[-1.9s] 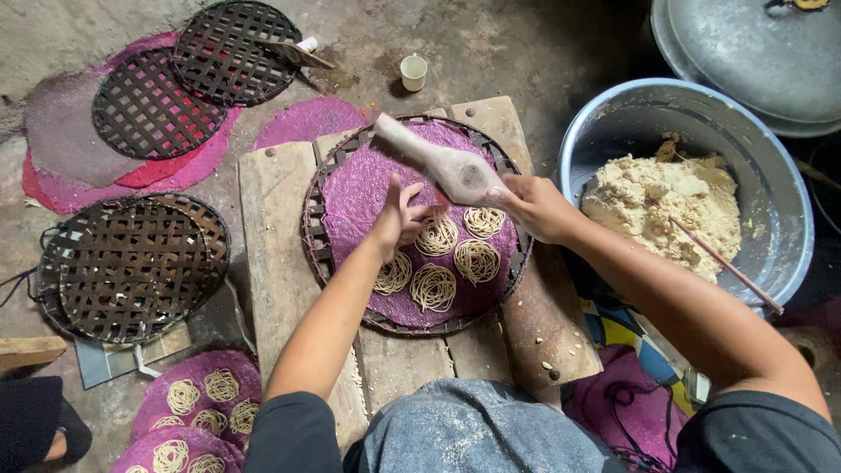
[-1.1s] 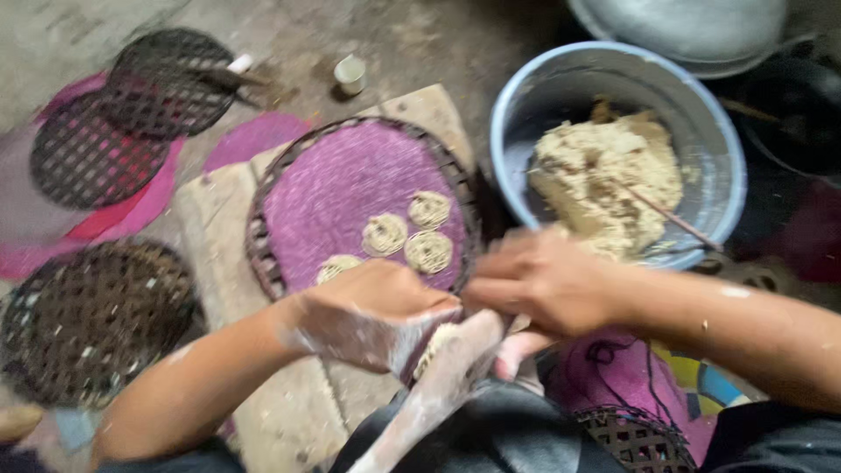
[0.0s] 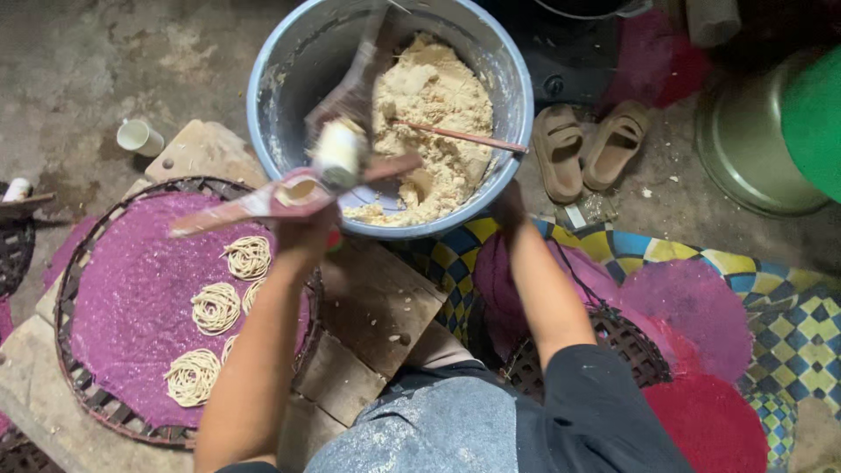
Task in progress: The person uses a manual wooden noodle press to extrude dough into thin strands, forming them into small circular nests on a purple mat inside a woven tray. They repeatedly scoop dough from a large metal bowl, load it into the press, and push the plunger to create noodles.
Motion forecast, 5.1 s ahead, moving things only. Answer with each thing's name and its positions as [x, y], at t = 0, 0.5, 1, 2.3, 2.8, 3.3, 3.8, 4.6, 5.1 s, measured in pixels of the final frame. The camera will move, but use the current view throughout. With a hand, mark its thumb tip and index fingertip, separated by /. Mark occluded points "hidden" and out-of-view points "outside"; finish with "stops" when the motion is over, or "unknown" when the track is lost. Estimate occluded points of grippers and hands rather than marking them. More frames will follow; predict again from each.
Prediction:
wooden noodle press: [322, 164] [480, 257] [546, 311] [432, 179] [401, 169] [416, 171] [421, 128] [433, 152] [446, 153]
large blue basin: [390, 112] [411, 125] [523, 181] [519, 191] [508, 195] [501, 178] stops
mass of pale dough: [431, 129] [438, 142] [530, 201] [537, 207] [525, 216] [524, 220] [520, 220] [526, 208] [512, 216]
thin wooden dough spatula: [463, 135] [463, 135] [463, 135] [463, 135] [463, 135] [634, 212] [610, 217] stops
left hand: [337, 199]/[324, 180] [465, 284]/[464, 253] [527, 342]/[537, 311] [444, 230]/[451, 212] [419, 213]/[418, 198] [432, 209]/[417, 178] [429, 160]/[415, 144] [443, 180]/[427, 159] [448, 171]/[432, 158]
right hand: [487, 148]/[471, 142] [483, 210]/[475, 201] [511, 268]/[504, 260] [547, 343]/[553, 313] [450, 310]/[475, 299] [657, 234]/[636, 222] [446, 153]/[454, 163] [481, 255]/[466, 214] [483, 159]/[483, 125]

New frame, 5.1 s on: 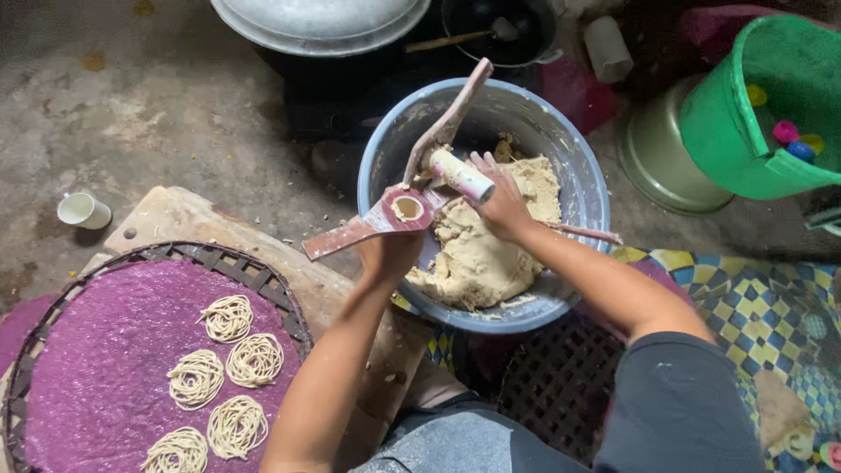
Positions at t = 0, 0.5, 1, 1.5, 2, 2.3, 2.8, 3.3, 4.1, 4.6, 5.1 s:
wooden noodle press: [420, 191] [421, 195] [405, 189] [413, 191] [409, 188] [394, 187] [416, 201] [400, 172] [421, 183] [412, 191] [415, 177]
mass of pale dough: [489, 239] [496, 231] [493, 220] [492, 223] [492, 234] [484, 224] stops
thin wooden dough spatula: [578, 233] [578, 233] [578, 233] [578, 233] [578, 233] [568, 213] [463, 277] [533, 276] [566, 191] [545, 207] [516, 217]
left hand: [425, 206]/[408, 197] [431, 212]/[414, 201] [420, 207]/[405, 196] [422, 206]/[405, 196] [422, 206]/[408, 193] [414, 207]/[398, 193] [427, 220]/[416, 205] [417, 191]/[404, 179] [435, 209]/[423, 165] [434, 216]/[426, 177] [427, 204]/[416, 165]
right hand: [452, 193]/[447, 164] [416, 229]/[411, 230] [416, 275]/[407, 274] [444, 285]/[436, 286] [476, 242]/[485, 249] [584, 217]/[588, 216] [475, 280]/[485, 297] [555, 280]/[531, 266] [583, 191]/[580, 187] [549, 199]/[547, 193] [527, 217]/[518, 210]

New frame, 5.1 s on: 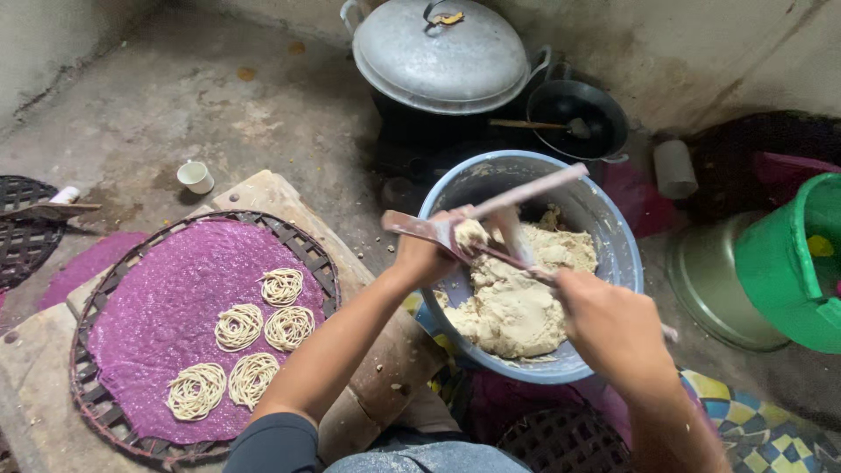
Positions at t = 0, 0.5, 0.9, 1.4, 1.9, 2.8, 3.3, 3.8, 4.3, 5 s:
wooden noodle press: [467, 230] [484, 210] [484, 212] [468, 205] [383, 306] [386, 284] [540, 228] [463, 198] [228, 332] [235, 310]
thin wooden dough spatula: [545, 277] [525, 270] [520, 281] hidden hidden hidden [464, 299] stops
round woven bamboo tray: [205, 338] [205, 338] [205, 338] [205, 338] [205, 338] [205, 338] [235, 304] [251, 309] [226, 319] [226, 319]
round purple mesh mat: [205, 332] [205, 332] [205, 332] [205, 332] [205, 332] [205, 332] [233, 302] [246, 300] [221, 313] [221, 313]
left hand: [470, 255]/[470, 220] [478, 229]/[478, 190] [476, 216]/[480, 168] [467, 263]/[467, 254] [383, 356]/[373, 312] [374, 329]/[380, 283] [95, 288]/[78, 272] [152, 408]/[111, 390] [36, 362]/[84, 276] [76, 332]/[98, 323]
right hand: [557, 288]/[550, 281] [528, 295]/[521, 270] [523, 300]/[516, 279] [565, 297]/[576, 261] [420, 287]/[427, 202] [439, 341]/[407, 242] [537, 277]/[547, 246] [460, 254]/[453, 212] [292, 302]/[335, 363] [283, 299]/[328, 323]

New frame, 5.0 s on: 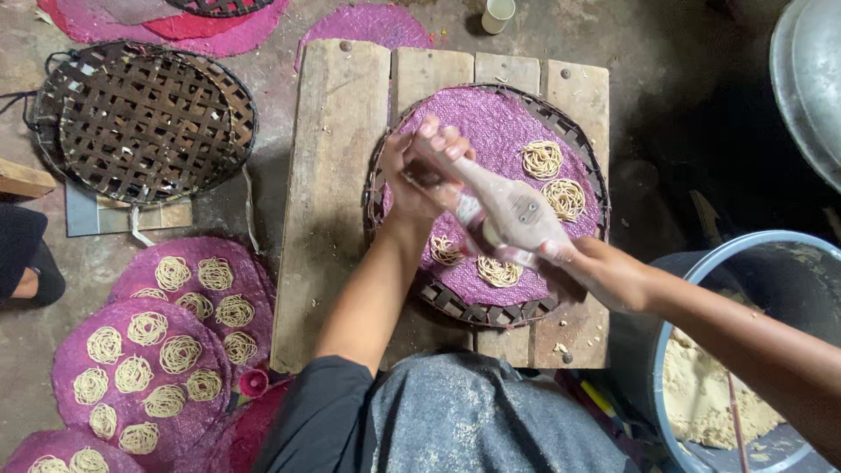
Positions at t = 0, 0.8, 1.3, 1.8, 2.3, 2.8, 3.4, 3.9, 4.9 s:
wooden noodle press: [515, 217] [514, 208] [579, 189] outside [543, 255] [489, 221] [502, 203] [502, 195] [471, 169]
left hand: [404, 128]/[424, 136] [434, 131]/[457, 146] [456, 269]/[465, 219] [633, 280]/[676, 239] [430, 131]/[512, 134] [362, 137]/[399, 157] [376, 126]/[413, 147] [438, 176]/[457, 188] [333, 79]/[381, 101]
right hand: [551, 241]/[553, 286] [547, 237]/[530, 246] [612, 227]/[574, 244] outside/[780, 315] [599, 271]/[562, 315] [525, 240]/[530, 282] [535, 221]/[538, 250] [536, 218]/[527, 207] [510, 183]/[503, 224]

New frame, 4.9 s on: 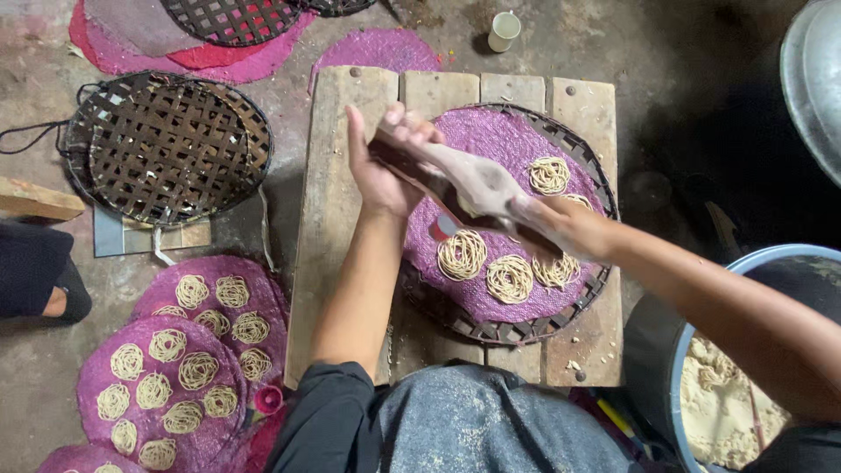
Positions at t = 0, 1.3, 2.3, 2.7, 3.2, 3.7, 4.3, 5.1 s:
wooden noodle press: [478, 188] [466, 155] [502, 163] [503, 152] [522, 150] [539, 145] [653, 214] [753, 303]
round woven bamboo tray: [499, 225] [499, 225] [499, 225] [499, 225] [499, 225] [499, 225] [499, 225] [484, 205]
round purple mesh mat: [497, 215] [497, 215] [497, 215] [497, 215] [497, 215] [497, 215] [498, 225] [479, 199]
left hand: [342, 106]/[388, 125] [384, 110]/[433, 149] [393, 82]/[429, 112] [402, 74]/[430, 102] [424, 87]/[464, 95] [475, 143]/[472, 132] [470, 187]/[491, 174] [385, 134]/[392, 109]
right hand: [519, 201]/[513, 241] [495, 173]/[494, 169] [533, 179]/[528, 179] [533, 169]/[534, 177] [553, 168]/[552, 167] [564, 170]/[562, 173] [682, 271]/[631, 271] [762, 363]/[686, 332]

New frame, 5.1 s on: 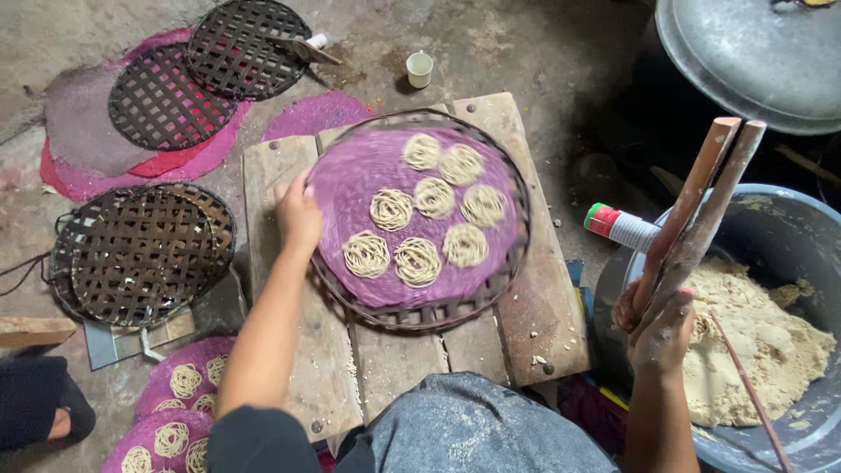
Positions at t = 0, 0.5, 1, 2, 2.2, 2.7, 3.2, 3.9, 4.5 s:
wooden noodle press: [677, 243] [653, 244] [695, 268] [588, 333] [661, 419] [693, 385] [697, 319] [707, 316] [706, 281]
thin wooden dough spatula: [749, 388] [749, 388] [749, 388] [749, 388] [749, 388] [749, 388] [749, 388] [761, 382] [767, 379]
round woven bamboo tray: [418, 221] [441, 268] [416, 263] [468, 275] stops
round purple mesh mat: [413, 217] [432, 262] [404, 256] [461, 274] stops
left hand: [312, 182]/[312, 158] [342, 315]/[291, 274] [300, 303]/[265, 277] [596, 347]/[615, 315] [682, 410]/[670, 404] [652, 335]/[683, 317] [661, 349]/[664, 336] [703, 346]/[725, 304] [703, 308]/[711, 274]
right hand: [697, 297]/[634, 288] [663, 309]/[628, 301] [699, 335]/[654, 319] [643, 401]/[676, 347] [738, 435]/[765, 376] outside outside [728, 371]/[733, 344] [702, 395]/[689, 379]

